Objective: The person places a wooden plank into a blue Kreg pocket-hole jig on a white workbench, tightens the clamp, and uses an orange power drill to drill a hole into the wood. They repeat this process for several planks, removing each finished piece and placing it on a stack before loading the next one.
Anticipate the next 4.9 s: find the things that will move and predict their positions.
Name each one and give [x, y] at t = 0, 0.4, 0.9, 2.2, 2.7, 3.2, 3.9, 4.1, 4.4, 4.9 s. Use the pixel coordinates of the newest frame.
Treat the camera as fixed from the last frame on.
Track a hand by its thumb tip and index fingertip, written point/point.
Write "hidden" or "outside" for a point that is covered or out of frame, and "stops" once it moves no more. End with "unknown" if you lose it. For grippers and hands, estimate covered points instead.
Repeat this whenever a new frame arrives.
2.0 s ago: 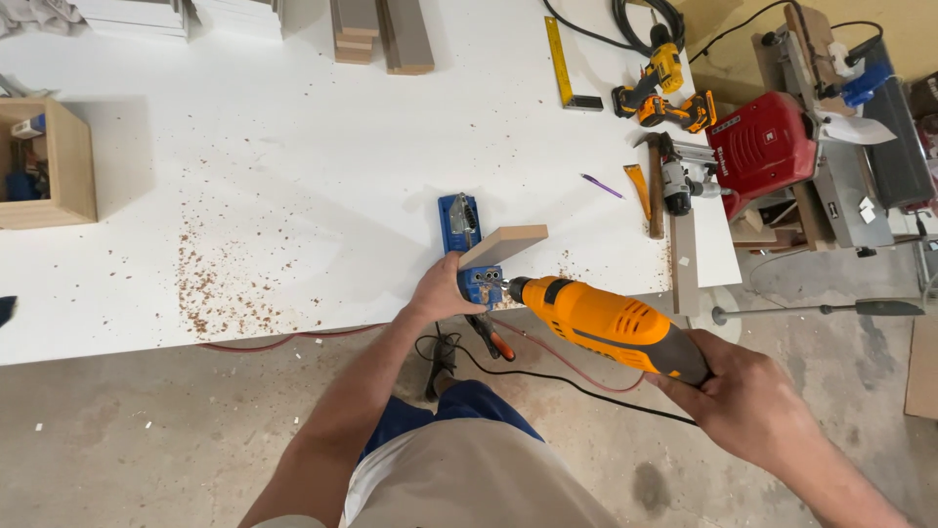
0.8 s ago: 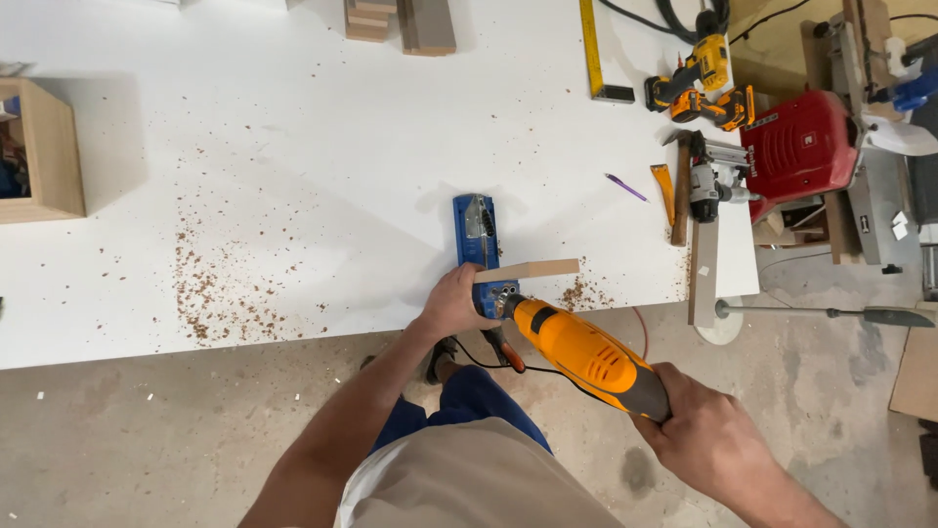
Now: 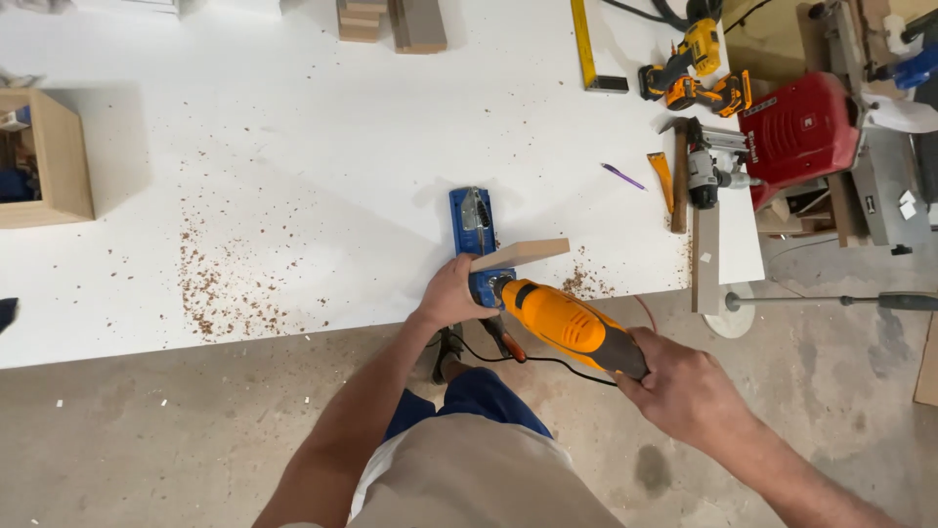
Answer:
orange corded power drill: [567, 323] [670, 368] [667, 253] [598, 174] stops
grey wooden plank: [519, 254] [518, 250] [504, 249] [493, 260] [426, 251] [271, 318] [382, 337] [357, 353] [333, 353] [368, 326]
left hand: [498, 314]/[479, 266] [500, 314]/[478, 262] [505, 314]/[480, 260] [499, 265]/[497, 247] [447, 269]/[431, 251] [257, 349]/[269, 334] [362, 372]/[354, 332] [375, 358]/[371, 342] [386, 338]/[386, 325] [368, 329]/[372, 321]
right hand: [627, 380]/[622, 348] [759, 439]/[763, 387] [674, 297]/[663, 292] [452, 215]/[460, 204] [495, 157]/[495, 135] [480, 200]/[404, 177] [389, 346]/[444, 351] [445, 307]/[432, 296] [496, 182]/[497, 153] [513, 167]/[501, 169]

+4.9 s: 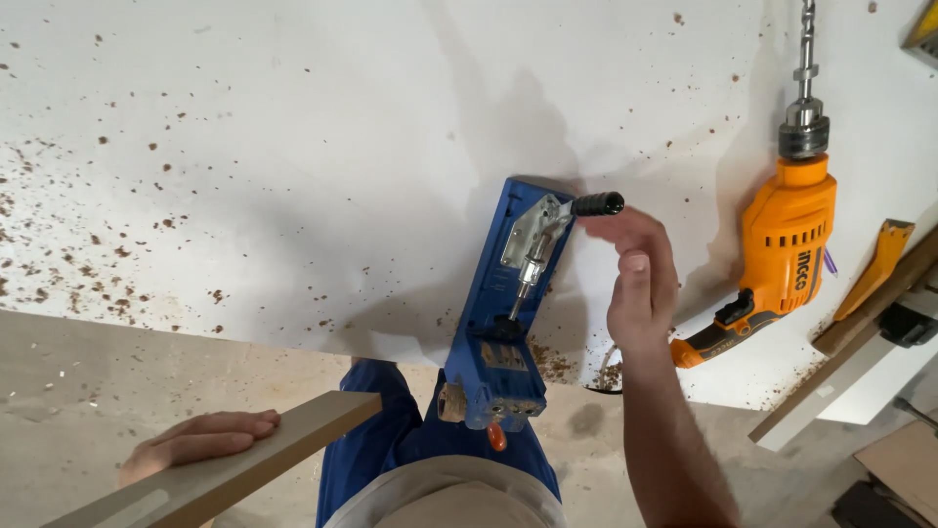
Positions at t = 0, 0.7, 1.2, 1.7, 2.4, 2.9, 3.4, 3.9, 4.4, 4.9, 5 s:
orange corded power drill: [787, 242] [787, 242] [787, 242] [787, 242] [787, 242] [787, 242] [787, 242] [787, 242] [787, 242] [772, 252] [762, 234]
grey wooden plank: [227, 472] [192, 495] [354, 459] [519, 383] [518, 360] [518, 351] [518, 356] [513, 358] [509, 384] [487, 391] [486, 390]
blue pocket-hole jig with toggle clamp: [509, 293] [509, 293] [509, 293] [509, 293] [509, 293] [509, 293] [509, 293] [505, 316] [505, 302] stops
left hand: [213, 503]/[252, 436] [190, 488]/[221, 459] [414, 444]/[437, 424] [494, 419]/[502, 379] [484, 439]/[493, 358] [495, 431]/[490, 348] [498, 440]/[492, 352] [484, 398]/[498, 340] [490, 412]/[505, 366] stops
right hand: [636, 256]/[610, 212] [563, 335]/[573, 345] [566, 390]/[550, 383] [542, 437]/[540, 386] [512, 405]/[518, 359] [509, 393]/[519, 346] [510, 395]/[523, 353] [523, 218]/[503, 264] [477, 294]/[474, 269] [764, 323]/[715, 308] [763, 299]/[719, 280]

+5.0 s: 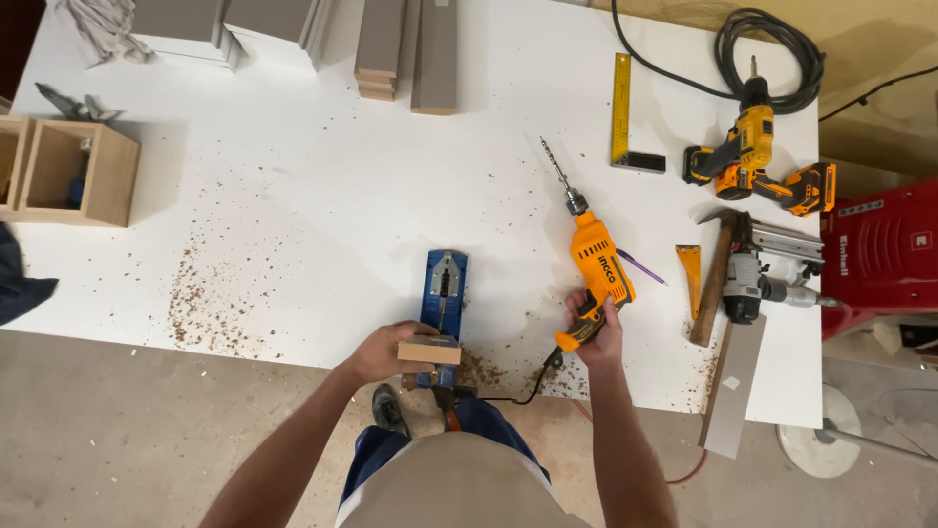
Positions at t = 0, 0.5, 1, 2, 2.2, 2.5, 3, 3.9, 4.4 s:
orange corded power drill: [599, 261] [653, 369] outside [468, 482] [454, 480] [456, 471] [465, 462] [458, 471] [503, 523]
grey wooden plank: [429, 351] [445, 334] [468, 326] [481, 329] [484, 331] [485, 336] [487, 349] [484, 332] [481, 329]
left hand: [432, 368]/[436, 333] [430, 383]/[434, 325] [435, 393]/[432, 332] stops
right hand: [610, 294]/[585, 292] [656, 444]/[659, 432] outside outside outside outside outside outside/[500, 520] outside

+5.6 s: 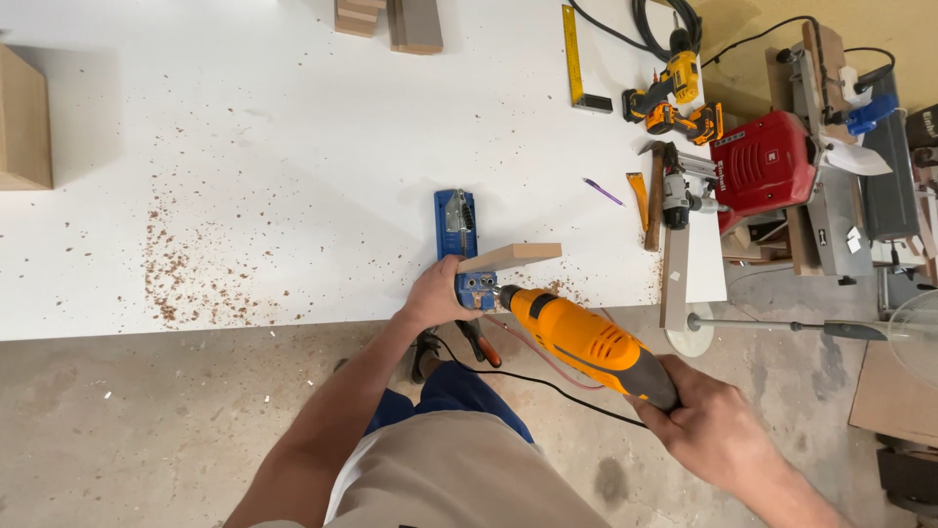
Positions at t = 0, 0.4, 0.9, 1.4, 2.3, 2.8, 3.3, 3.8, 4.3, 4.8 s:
orange corded power drill: [583, 340] [571, 337] [558, 326] [648, 366] [587, 213] [585, 201] [577, 205] stops
grey wooden plank: [509, 257] [510, 262] [507, 260] [503, 254] [482, 256] [482, 256] [481, 254] [480, 253] [280, 298] [218, 382]
left hand: [482, 315]/[464, 266] [483, 312]/[467, 267] [480, 315]/[464, 264] [483, 313]/[465, 267] [412, 324]/[414, 312] [430, 319]/[404, 304] [501, 262]/[490, 244] [497, 261]/[489, 247] [223, 318]/[240, 301] [200, 414]/[206, 391]
right hand: [638, 399]/[641, 376] [626, 399]/[630, 372] [613, 379]/[618, 358] [733, 438]/[726, 386] [600, 244]/[585, 240] [600, 230]/[584, 229] [491, 231]/[496, 195] [430, 175]/[437, 192] [540, 161]/[506, 159] [347, 377]/[191, 447]

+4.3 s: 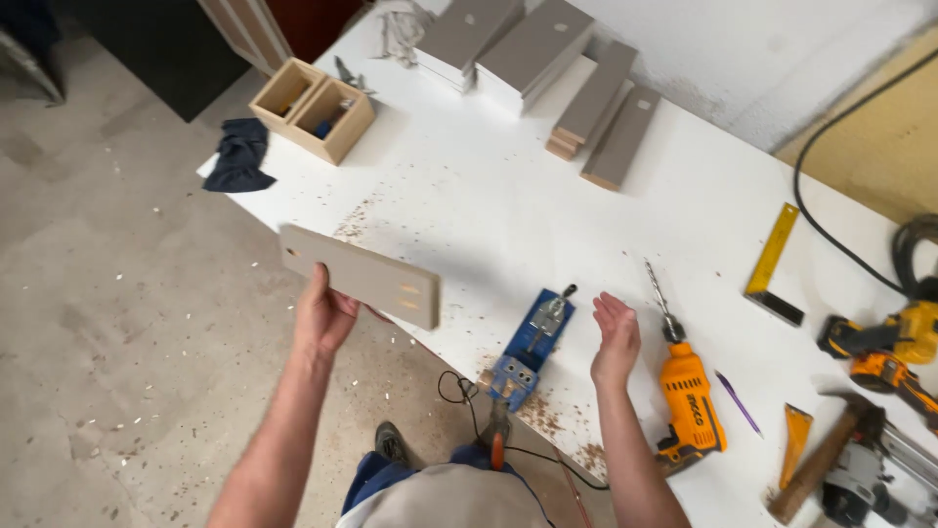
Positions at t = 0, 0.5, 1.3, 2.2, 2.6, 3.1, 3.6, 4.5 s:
grey wooden plank: [361, 276] [310, 310] [334, 258] [627, 127] [622, 125] [613, 141] stops
black and orange spring clamp: [497, 437] [497, 437] [497, 437] [497, 437] [497, 437] [497, 437] [487, 420] [335, 513]
left hand: [317, 259]/[336, 259] [280, 321]/[294, 310] [262, 230]/[199, 169] [338, 263]/[341, 252] [335, 268]/[340, 260] [364, 335]/[359, 339] [402, 436]/[401, 426] outside
right hand: [636, 311]/[610, 297] [323, 320]/[237, 302] [320, 303]/[299, 290] [591, 148]/[627, 147] [608, 134]/[640, 144] [543, 386]/[525, 410] [451, 443]/[485, 434] outside/[404, 513]

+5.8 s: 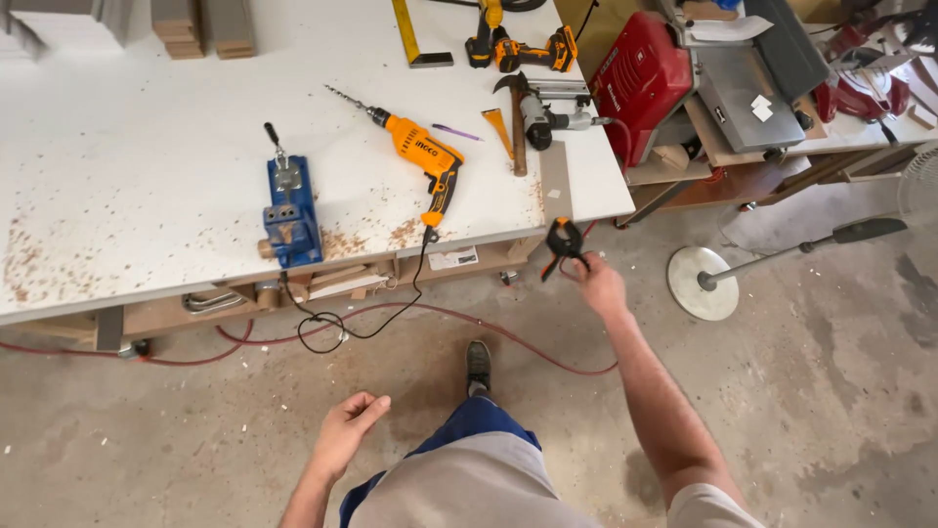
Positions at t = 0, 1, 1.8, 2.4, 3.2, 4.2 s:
grey wooden plank: [555, 185] [557, 184] [507, 215] [208, 369] [16, 336] outside
black and orange spring clamp: [564, 246] [591, 165] stops
left hand: [387, 398]/[367, 421] [463, 271]/[463, 280] [398, 316]/[396, 330] [169, 360]/[199, 356] outside/[12, 352] outside
right hand: [576, 261]/[582, 264] [548, 223]/[573, 213] [545, 238]/[496, 254] [309, 317]/[307, 332] [209, 73]/[229, 71] [204, 54]/[221, 53]

